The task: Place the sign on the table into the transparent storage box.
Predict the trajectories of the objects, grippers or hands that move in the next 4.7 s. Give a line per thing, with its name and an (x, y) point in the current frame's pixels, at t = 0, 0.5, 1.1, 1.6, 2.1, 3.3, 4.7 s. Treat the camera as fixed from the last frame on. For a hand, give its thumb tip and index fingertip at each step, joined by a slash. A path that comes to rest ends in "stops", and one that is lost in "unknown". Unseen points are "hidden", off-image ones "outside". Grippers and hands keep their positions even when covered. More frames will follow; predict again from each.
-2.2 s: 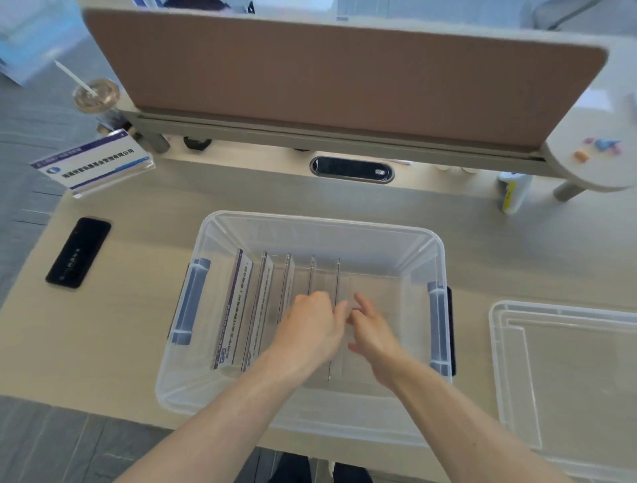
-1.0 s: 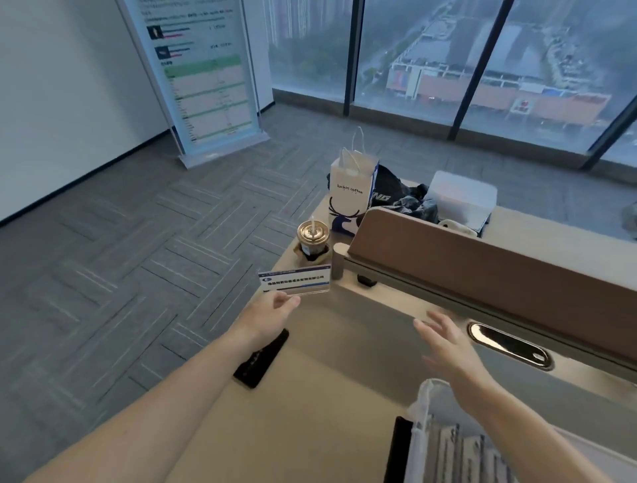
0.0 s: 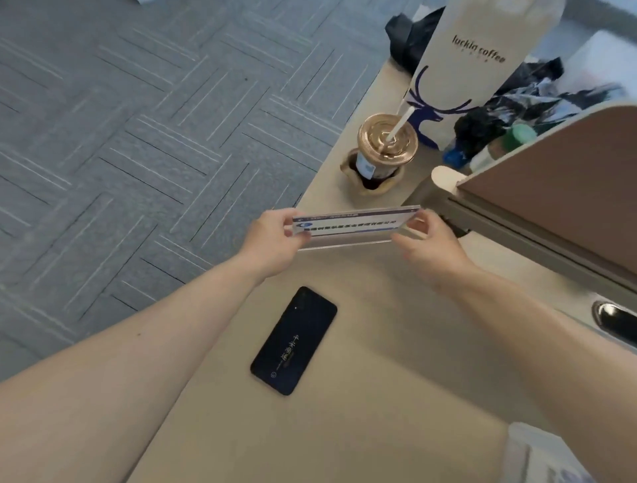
acrylic name sign with purple and white card: (353, 226) (364, 216) hidden hidden hidden outside outside
left hand: (307, 232)/(313, 226) (310, 205)/(317, 205) unknown
right hand: (394, 232)/(414, 210) (434, 211)/(424, 218) unknown

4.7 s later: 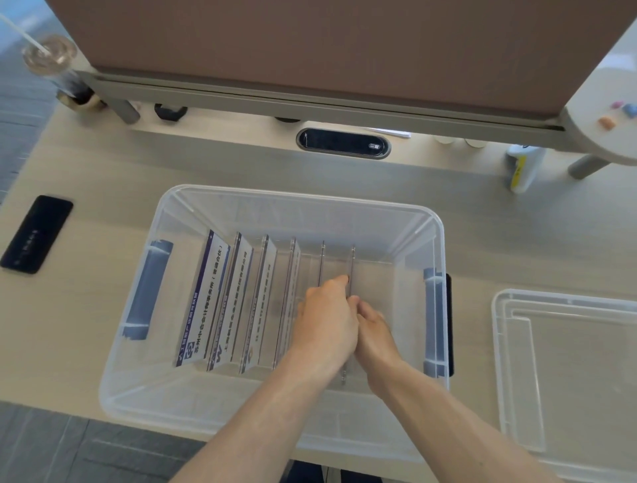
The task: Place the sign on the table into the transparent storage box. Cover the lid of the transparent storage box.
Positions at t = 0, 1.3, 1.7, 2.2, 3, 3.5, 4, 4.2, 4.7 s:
transparent plastic box lid: (575, 383) (575, 383) (575, 383) (575, 383) (575, 383) (575, 383) (593, 381) outside outside
left hand: (351, 292)/(343, 270) (351, 294)/(342, 270) (361, 285)/(343, 257) outside/(423, 24) outside/(626, 370) (573, 369)/(513, 359) (531, 354)/(530, 363) (577, 322)/(581, 335) unknown
right hand: (347, 307)/(344, 302) (347, 312)/(348, 302) (362, 299)/(376, 289) outside outside outside outside outside unknown

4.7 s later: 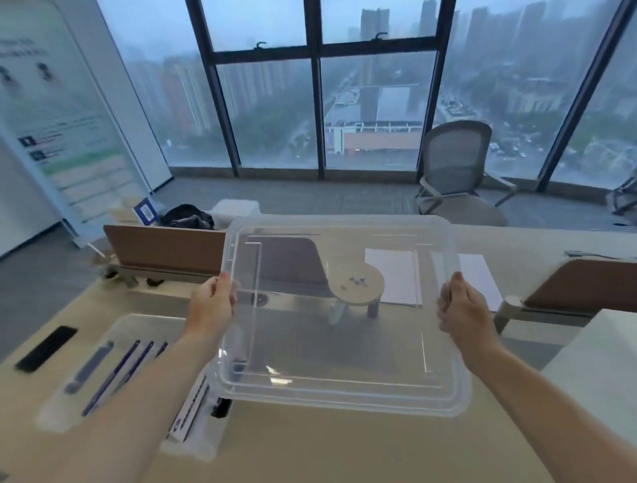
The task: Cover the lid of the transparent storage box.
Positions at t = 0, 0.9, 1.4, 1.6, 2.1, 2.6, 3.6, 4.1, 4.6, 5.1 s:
transparent plastic box lid: (338, 311) (101, 283) (111, 322) (128, 331) (125, 352) (140, 372) (145, 374) (145, 374) (152, 377) (153, 377)
left hand: (224, 271)/(238, 290) outside (20, 273)/(51, 273) (62, 293)/(68, 299) (71, 316)/(69, 317) (79, 352)/(89, 336) (81, 357)/(89, 345) (85, 355)/(92, 344) (85, 361)/(92, 372) (87, 337)/(88, 351)
right hand: (458, 271)/(445, 299) (224, 258)/(188, 266) (161, 241)/(193, 242) (182, 268)/(217, 263) (192, 338)/(202, 327) (205, 376)/(211, 354) (209, 378)/(215, 364) (210, 376)/(217, 361) (208, 377)/(247, 384) (207, 377)/(214, 377)

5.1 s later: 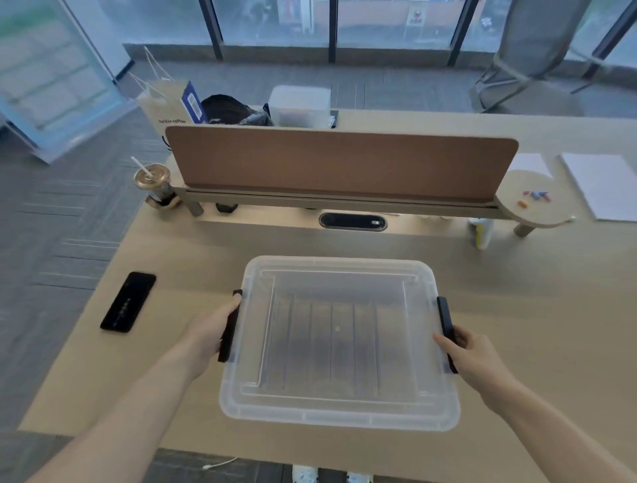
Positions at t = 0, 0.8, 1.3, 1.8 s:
left hand: (244, 299)/(248, 315) (320, 339)/(317, 290) (334, 327)/(322, 281) (336, 323)/(323, 278)
right hand: (435, 337)/(432, 334) (354, 333)/(355, 286) (349, 342)/(352, 300) (348, 340)/(349, 294)

